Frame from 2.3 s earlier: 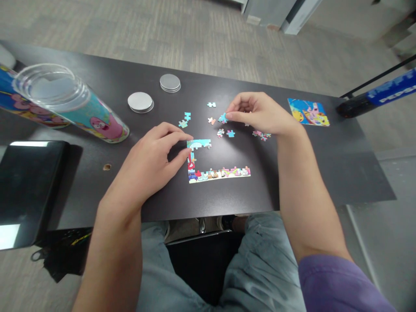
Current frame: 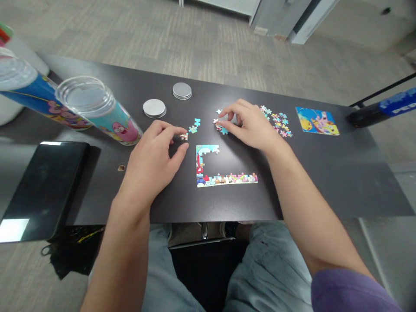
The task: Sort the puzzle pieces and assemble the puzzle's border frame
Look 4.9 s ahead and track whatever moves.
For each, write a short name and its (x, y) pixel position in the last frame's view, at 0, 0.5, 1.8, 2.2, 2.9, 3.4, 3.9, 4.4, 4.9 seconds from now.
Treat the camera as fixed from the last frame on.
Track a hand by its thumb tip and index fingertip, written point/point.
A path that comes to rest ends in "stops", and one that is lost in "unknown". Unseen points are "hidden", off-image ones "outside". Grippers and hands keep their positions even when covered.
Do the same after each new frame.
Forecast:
green-turquoise puzzle piece: (192, 129) (192, 129) (192, 129) (192, 129) (194, 132) (198, 131) (199, 136) (222, 149) (220, 150)
turquoise edge puzzle piece: (197, 122) (206, 126) stops
left hand: (184, 143)/(187, 135) (183, 146)/(188, 135) (184, 147)/(187, 133) (187, 147)/(190, 133) (187, 148)/(191, 135) (186, 148)/(190, 132) (187, 148)/(191, 134) (192, 155)/(201, 146) (193, 155)/(201, 146)
right hand: (220, 123)/(216, 120) (210, 127)/(204, 124) (226, 116)/(220, 110) (218, 118)/(214, 112) (198, 131)/(192, 131) (201, 133)/(200, 131) (201, 138)/(202, 134) (219, 150)/(225, 141) (212, 153)/(221, 143)

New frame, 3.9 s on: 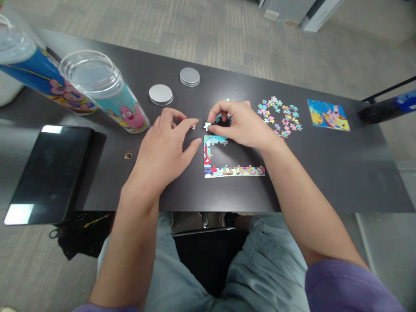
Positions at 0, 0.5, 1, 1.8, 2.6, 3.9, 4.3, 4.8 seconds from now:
green-turquoise puzzle piece: (207, 126) (232, 139) stops
turquoise edge puzzle piece: (218, 120) (218, 120) (218, 120) (218, 120) (218, 120) (217, 121) (222, 123) (239, 140)
beige and red puzzle piece: (194, 127) hidden hidden hidden hidden (202, 121) stops
left hand: (194, 138)/(198, 123) (200, 146)/(208, 137) (200, 146)/(208, 136) (200, 146)/(208, 137) (200, 143)/(206, 133) (194, 134)/(197, 118) (197, 136)/(202, 123) (205, 144)/(208, 134)
right hand: (208, 128)/(209, 124) (229, 141)/(234, 132) (221, 144)/(229, 134) (223, 144)/(230, 137) (240, 103)/(237, 100) (217, 126)/(216, 121) (219, 125)/(223, 121) (236, 142)/(241, 137)

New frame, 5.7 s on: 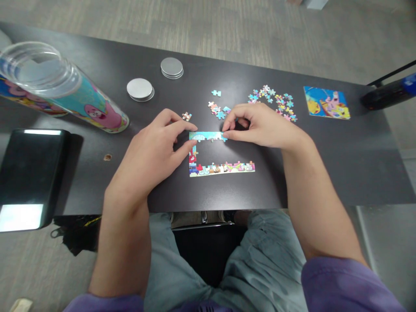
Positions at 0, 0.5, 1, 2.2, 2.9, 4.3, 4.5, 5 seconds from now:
blue puzzle piece with pink tab: (220, 114) (220, 114) (220, 114) hidden hidden (244, 120) (238, 123) (238, 126)
white and pink patterned puzzle piece: (215, 109) (215, 109) (215, 109) (223, 112) (224, 117) stops
left hand: (192, 142)/(198, 132) (175, 131)/(191, 108) (172, 118)/(184, 106) (193, 139)/(195, 134) (192, 138)/(196, 134) (190, 135)/(196, 122) (190, 134)/(199, 124) (194, 136)/(196, 125)
right hand: (221, 137)/(224, 135) (222, 116)/(231, 117) (233, 101)/(236, 101) (233, 112)/(228, 108) (226, 118)/(222, 115) (235, 118)/(247, 120) (232, 118)/(243, 119) (233, 127)/(241, 126)

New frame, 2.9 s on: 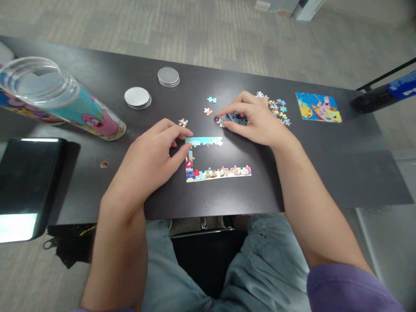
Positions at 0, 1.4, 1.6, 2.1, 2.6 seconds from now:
blue puzzle piece with pink tab: hidden (240, 125) (234, 128) (234, 131) (233, 133)
left hand: (189, 144)/(192, 140) (187, 141)/(193, 127) (187, 140)/(196, 129) stops
right hand: (223, 123)/(218, 120) (231, 123)/(242, 125) (228, 123)/(238, 125) (229, 132)/(237, 131) (230, 122)/(229, 121)

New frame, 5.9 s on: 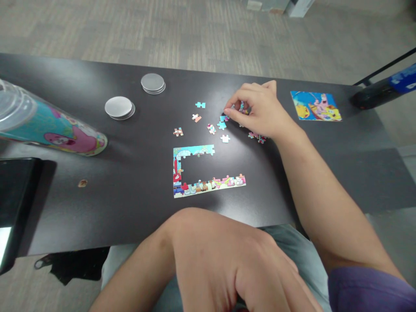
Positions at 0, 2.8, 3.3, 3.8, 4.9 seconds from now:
right hand: (224, 111)/(226, 114) (222, 129)/(219, 126) (221, 122)/(217, 117) (208, 108)/(202, 106) (224, 128)/(222, 123)

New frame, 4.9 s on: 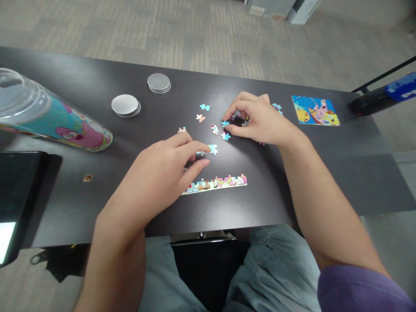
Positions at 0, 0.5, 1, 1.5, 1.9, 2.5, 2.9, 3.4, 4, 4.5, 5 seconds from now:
light blue edge puzzle piece: (205, 107) (205, 107) (205, 107) (205, 107) (205, 107) (205, 107) (207, 111) (208, 116) (240, 140) (228, 150) (227, 148)
blue edge puzzle piece: (226, 124) (226, 125) (222, 146) stops
left hand: (200, 155)/(207, 154) (201, 159)/(209, 154) (201, 159)/(209, 156) (202, 161)/(211, 156) (202, 161)/(210, 155) (197, 156)/(207, 149) (177, 153)/(184, 147) (172, 152)/(180, 147) (175, 153)/(181, 148) stops
right hand: (227, 129)/(225, 124) (223, 134)/(225, 125) (220, 150)/(218, 145) (215, 151)/(217, 140) (217, 150)/(221, 145) (213, 114)/(210, 112) (212, 113)/(209, 113) (210, 122)/(214, 112) (236, 142)/(235, 139) (224, 150)/(229, 145) (226, 150)/(228, 146)

